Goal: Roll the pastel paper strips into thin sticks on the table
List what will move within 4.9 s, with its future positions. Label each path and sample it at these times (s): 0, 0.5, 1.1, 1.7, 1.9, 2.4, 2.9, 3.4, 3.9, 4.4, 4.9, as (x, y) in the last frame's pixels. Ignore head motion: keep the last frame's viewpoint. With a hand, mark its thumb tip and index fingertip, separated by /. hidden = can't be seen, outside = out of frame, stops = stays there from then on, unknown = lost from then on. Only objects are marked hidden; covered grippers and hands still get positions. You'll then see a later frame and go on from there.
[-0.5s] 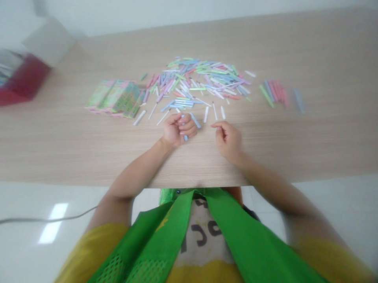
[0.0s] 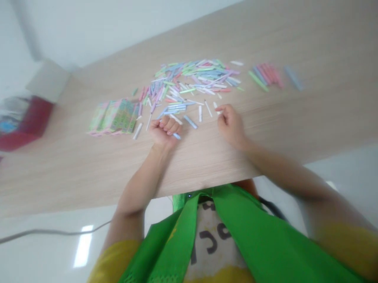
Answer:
light blue pen barrel: (176, 135) (180, 138) hidden hidden hidden hidden hidden hidden (205, 163) (197, 153) (192, 153)
white pen refill: hidden hidden hidden hidden (215, 89) (215, 139) (223, 153) (219, 143) (221, 149) (207, 138) (198, 135)
left hand: (161, 112)/(161, 128) (168, 119)/(166, 131) (191, 133)/(187, 141) (195, 133)/(192, 143) (198, 135)/(198, 145) (205, 140)/(212, 146) (219, 158)/(221, 163) (212, 149)/(214, 156) (218, 154)/(224, 163) (205, 140)/(206, 154) (199, 142)/(205, 145)
right hand: (221, 116)/(216, 111) (238, 96)/(234, 90) (215, 85)/(213, 81) (215, 62)/(215, 66) (214, 77)/(212, 84) (224, 124)/(215, 111) (230, 143)/(218, 127) (213, 144)/(210, 131) (221, 147)/(220, 146) (205, 132)/(213, 135) (192, 125)/(203, 129)

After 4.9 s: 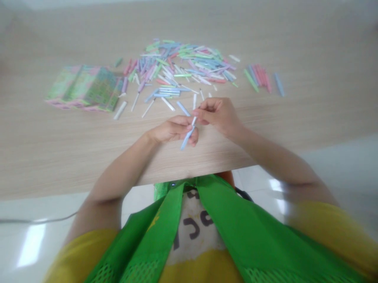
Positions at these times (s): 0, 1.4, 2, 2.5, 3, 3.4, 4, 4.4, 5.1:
light blue pen barrel: (187, 139) (175, 125) (180, 126) (186, 130) (184, 126) (186, 128) (192, 131) (196, 132) (185, 124)
white pen refill: (194, 121) (185, 108) (190, 110) (192, 111) (198, 104) (205, 104) (208, 112) (212, 113) (196, 104)
left hand: (196, 128)/(199, 133) (183, 112)/(187, 93) (188, 108)/(197, 96) (193, 114)/(197, 96) (194, 113)/(199, 94) (198, 115)/(197, 94) (206, 125)/(195, 95) (210, 122)/(197, 91) (193, 100)/(190, 81)
right hand: (190, 109)/(200, 116) (180, 96)/(193, 105) (187, 93)/(194, 110) (184, 100)/(192, 108) (192, 91)/(211, 98) (197, 89)/(204, 104) (210, 90)/(211, 103) (211, 95)/(221, 111) (181, 88)/(205, 98)

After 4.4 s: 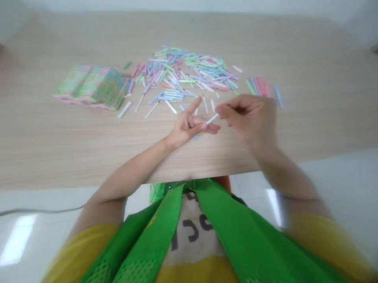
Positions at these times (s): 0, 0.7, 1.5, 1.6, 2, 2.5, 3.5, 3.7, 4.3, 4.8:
light blue pen barrel: (197, 136) (187, 128) (193, 131) (194, 130) (197, 125) (194, 125) (180, 118) (174, 114) (171, 112) (178, 114)
white pen refill: (213, 119) (199, 109) (201, 113) (202, 109) (203, 120) (247, 85) (238, 97) stops
left hand: (210, 127)/(200, 97) (195, 105)/(193, 88) (203, 121)/(194, 90) (203, 120)/(190, 86) (207, 127)/(200, 93) (200, 132)/(193, 120) (174, 100)/(178, 101) (168, 96)/(171, 98) (165, 94)/(168, 95) (183, 120)/(176, 110)
right hand: (213, 102)/(221, 117) (186, 94)/(207, 104) (194, 95)/(206, 108) (200, 91)/(210, 105) (202, 108)/(215, 120) (279, 67)/(269, 87) (253, 93)/(253, 95) (253, 91)/(253, 94) stops

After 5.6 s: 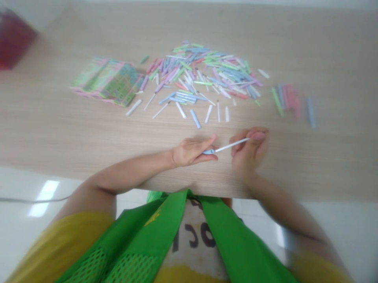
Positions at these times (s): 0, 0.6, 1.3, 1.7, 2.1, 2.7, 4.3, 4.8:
white pen refill: (232, 145) (212, 147) (216, 136) (178, 101) (182, 102) (181, 101) (190, 102) (186, 101)
left hand: (214, 161)/(216, 135) (212, 154)/(213, 123) (213, 141)/(211, 142) (184, 103)/(184, 107) (185, 103)/(184, 106) (186, 104)/(183, 105) (190, 106)/(191, 106) (187, 104)/(189, 104)
right hand: (261, 134)/(246, 140) (214, 141)/(216, 147) (208, 135)/(214, 147) (263, 99)/(254, 118) (266, 103)/(263, 104) (255, 89)/(251, 95) (212, 94)/(213, 94) (226, 89)/(220, 87)

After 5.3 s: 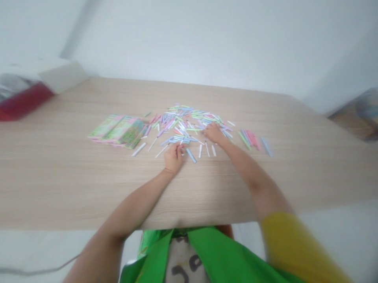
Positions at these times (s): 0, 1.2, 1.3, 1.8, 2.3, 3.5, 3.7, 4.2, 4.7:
white pen refill: (181, 142) (177, 139) (178, 139) (179, 141) (140, 129) (197, 161) (198, 160) (202, 162) (197, 160)
left hand: (180, 146)/(183, 145) (177, 143)/(180, 143) (177, 143)/(180, 143) (179, 144)/(181, 142) (140, 135)/(145, 130) (193, 163)/(195, 159) (193, 163)/(195, 159) (197, 166)/(198, 162) (196, 165)/(194, 159)
right hand: (205, 135)/(202, 132) (197, 135)/(193, 140) (197, 136)/(195, 140) (196, 166)/(197, 171) (145, 239)/(154, 241) (205, 152)/(204, 155) (206, 154)/(207, 156) (212, 155)/(210, 160) (203, 153)/(199, 156)

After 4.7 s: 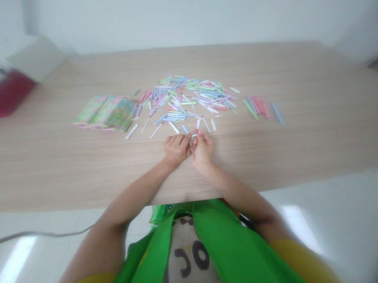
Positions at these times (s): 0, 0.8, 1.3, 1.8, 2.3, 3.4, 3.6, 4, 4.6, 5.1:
light blue pen barrel: hidden hidden (162, 135) (168, 133) (170, 134) (173, 139) hidden hidden hidden hidden
white pen refill: (194, 136) (171, 124) (153, 119) (160, 117) (162, 119) (173, 125) (168, 122) (195, 136) (198, 143) (197, 143)
left hand: (193, 142)/(191, 136) (168, 127)/(173, 125) (153, 117)/(159, 123) (164, 119)/(166, 121) (166, 120)/(166, 123) (176, 125)/(177, 129) (168, 123)/(174, 128) (191, 139)/(195, 140) (194, 144)/(197, 145) (194, 144)/(197, 146)
right hand: (199, 127)/(195, 131) (218, 121)/(216, 121) (200, 123)/(199, 122) (199, 119)/(196, 119) (216, 108)/(215, 110) (227, 102)/(228, 103) (223, 101)/(220, 100) (217, 131)/(213, 136) (216, 136)/(214, 142) (212, 137)/(212, 137)

